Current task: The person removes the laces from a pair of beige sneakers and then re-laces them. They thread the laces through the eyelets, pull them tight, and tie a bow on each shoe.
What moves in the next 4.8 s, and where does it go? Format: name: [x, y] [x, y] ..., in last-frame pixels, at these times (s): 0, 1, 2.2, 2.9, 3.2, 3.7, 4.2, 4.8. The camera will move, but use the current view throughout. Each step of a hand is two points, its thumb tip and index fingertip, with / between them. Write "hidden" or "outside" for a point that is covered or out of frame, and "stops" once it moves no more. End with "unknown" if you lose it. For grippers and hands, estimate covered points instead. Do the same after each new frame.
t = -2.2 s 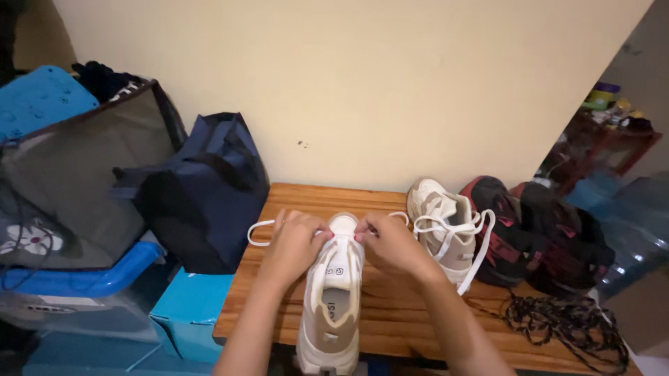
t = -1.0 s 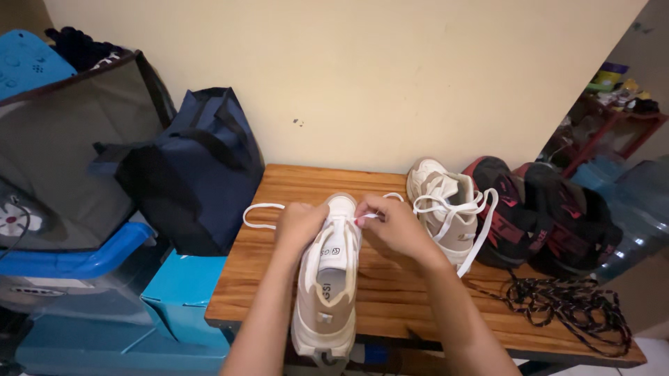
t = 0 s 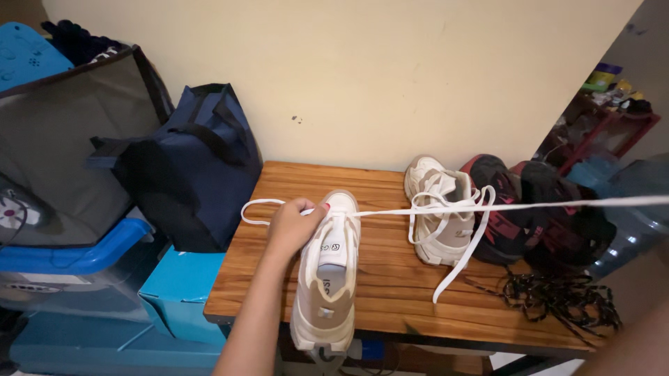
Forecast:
white shoelace: [366, 213] [321, 211] [322, 214] [307, 218] [316, 216] [322, 213] [313, 214] [324, 221]
left hand: [325, 207]/[317, 215] [315, 216]/[310, 216] [314, 217]/[319, 216] outside [242, 200]/[256, 194] [288, 196]/[294, 203] [259, 210]/[252, 225] [319, 217]/[315, 217]
right hand: outside [334, 205]/[335, 206] [328, 219]/[329, 214] [345, 201]/[345, 208] [364, 231]/[363, 217] [370, 218]/[345, 199] [348, 211]/[344, 206] [334, 226]/[339, 218]

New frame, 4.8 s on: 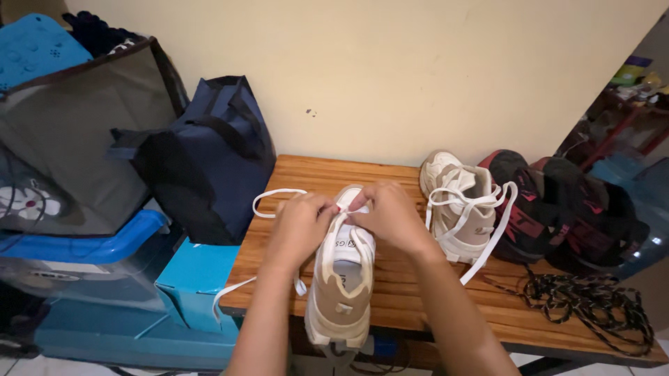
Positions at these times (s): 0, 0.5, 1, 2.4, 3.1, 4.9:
left hand: [336, 208]/[331, 209] [332, 193]/[330, 210] [328, 199]/[324, 213] [322, 201]/[318, 213] [331, 208]/[329, 203] [16, 122]/[83, 126]
right hand: [350, 218]/[356, 210] [352, 204]/[348, 208] [353, 214]/[355, 202] [355, 200]/[355, 198] [351, 231]/[355, 223] [376, 211]/[372, 224]

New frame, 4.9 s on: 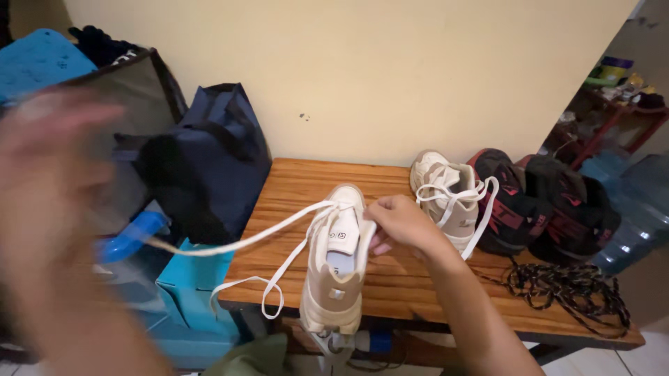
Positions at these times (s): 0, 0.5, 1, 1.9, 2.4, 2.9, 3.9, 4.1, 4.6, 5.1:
white shoelace: [316, 208] [353, 204] [355, 211] [365, 207] [371, 209] [370, 211] [327, 206] [327, 208] [327, 208] [338, 198]
left hand: [39, 129]/[95, 132] [347, 200]/[340, 204] [350, 213]/[342, 212] [339, 232]/[320, 192] [324, 227]/[311, 206] [331, 219]/[322, 212] [312, 206]/[314, 210] [317, 204]/[314, 212] [315, 206]/[315, 207] [290, 182]/[291, 180]
right hand: [365, 209]/[362, 223] [369, 213]/[359, 219] [371, 213]/[361, 219] [471, 163]/[463, 163] outside outside [335, 207]/[339, 206] [333, 207]/[338, 206] [333, 205]/[338, 214] [436, 132]/[425, 155]

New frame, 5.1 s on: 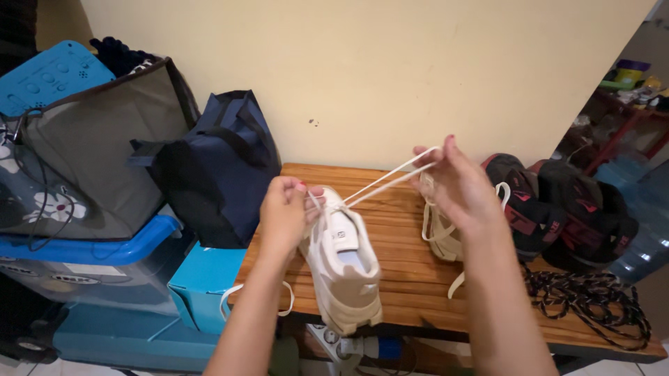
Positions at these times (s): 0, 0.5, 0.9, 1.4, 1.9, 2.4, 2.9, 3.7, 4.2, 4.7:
beige and white sneaker: [342, 258] [355, 255] stops
white shoelace: [350, 203] [367, 205] [337, 202] [329, 205] [330, 212] [351, 210] [345, 214] [342, 207] stops
left hand: [304, 186]/[305, 185] [321, 176]/[324, 174] [176, 127]/[178, 126] outside [229, 206]/[227, 214] [342, 210]/[340, 209] [334, 212]/[327, 221] [320, 186]/[319, 204] [59, 138]/[84, 141] [53, 142]/[48, 131]
right hand: [450, 139]/[439, 161] [430, 143]/[416, 151] [368, 175]/[354, 194] [361, 185]/[359, 205] [355, 195]/[355, 205] [363, 216]/[362, 206] [362, 222]/[359, 210] [365, 208]/[363, 206] [361, 211]/[364, 206] [371, 221]/[381, 223]

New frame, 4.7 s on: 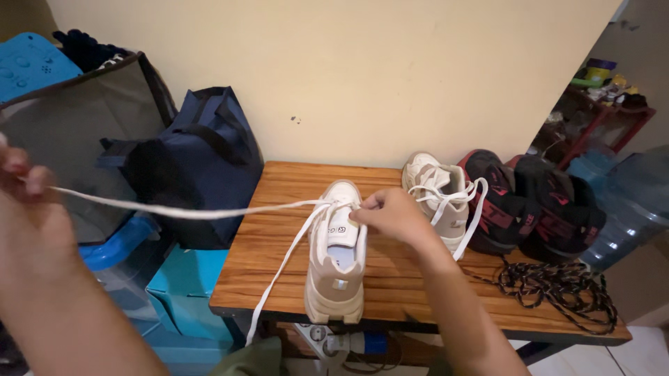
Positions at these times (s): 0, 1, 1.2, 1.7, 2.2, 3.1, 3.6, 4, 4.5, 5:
white shoelace: [318, 204] [349, 206] [351, 208] [355, 208] [359, 206] [364, 206] [367, 206] [335, 201] [323, 208] [324, 207]
left hand: [3, 142]/outside [335, 204]/[340, 202] [336, 205]/[341, 205] [348, 207]/[346, 206] [350, 205]/[348, 209] [328, 221]/[308, 192] [336, 214]/[327, 207] [322, 209]/[318, 211] [317, 209]/[322, 215] [317, 207]/[320, 209]
right hand: [352, 216]/[362, 218] [370, 212]/[367, 214] [370, 212]/[367, 215] [371, 210]/[368, 214] [367, 206]/[364, 209] unknown

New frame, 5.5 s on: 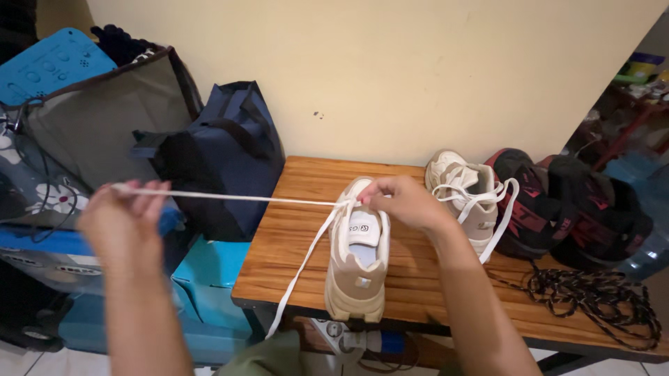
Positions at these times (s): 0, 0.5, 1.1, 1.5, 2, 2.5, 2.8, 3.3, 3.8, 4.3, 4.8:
white shoelace: [337, 205] [335, 205] [348, 202] [356, 202] [351, 201] [352, 203] [340, 207] [349, 208] [338, 206] [347, 205] [344, 205]
left hand: [113, 188]/[124, 184] [2, 219]/[19, 212] [332, 206]/[333, 195] [340, 207]/[344, 198] [328, 197]/[338, 209] [341, 199]/[337, 205] [338, 197]/[334, 216] [345, 207]/[345, 204] [330, 205]/[332, 200] [345, 206]/[339, 208] [335, 209]/[331, 213]
right hand: [369, 204]/[364, 199] [386, 178]/[381, 179] [381, 199]/[371, 199] [376, 201]/[374, 199] [374, 217]/[372, 196] [368, 226]/[369, 200] [363, 215]/[364, 201] [366, 208]/[366, 205] [365, 212]/[365, 201] [366, 205]/[369, 199] [365, 216]/[378, 203]

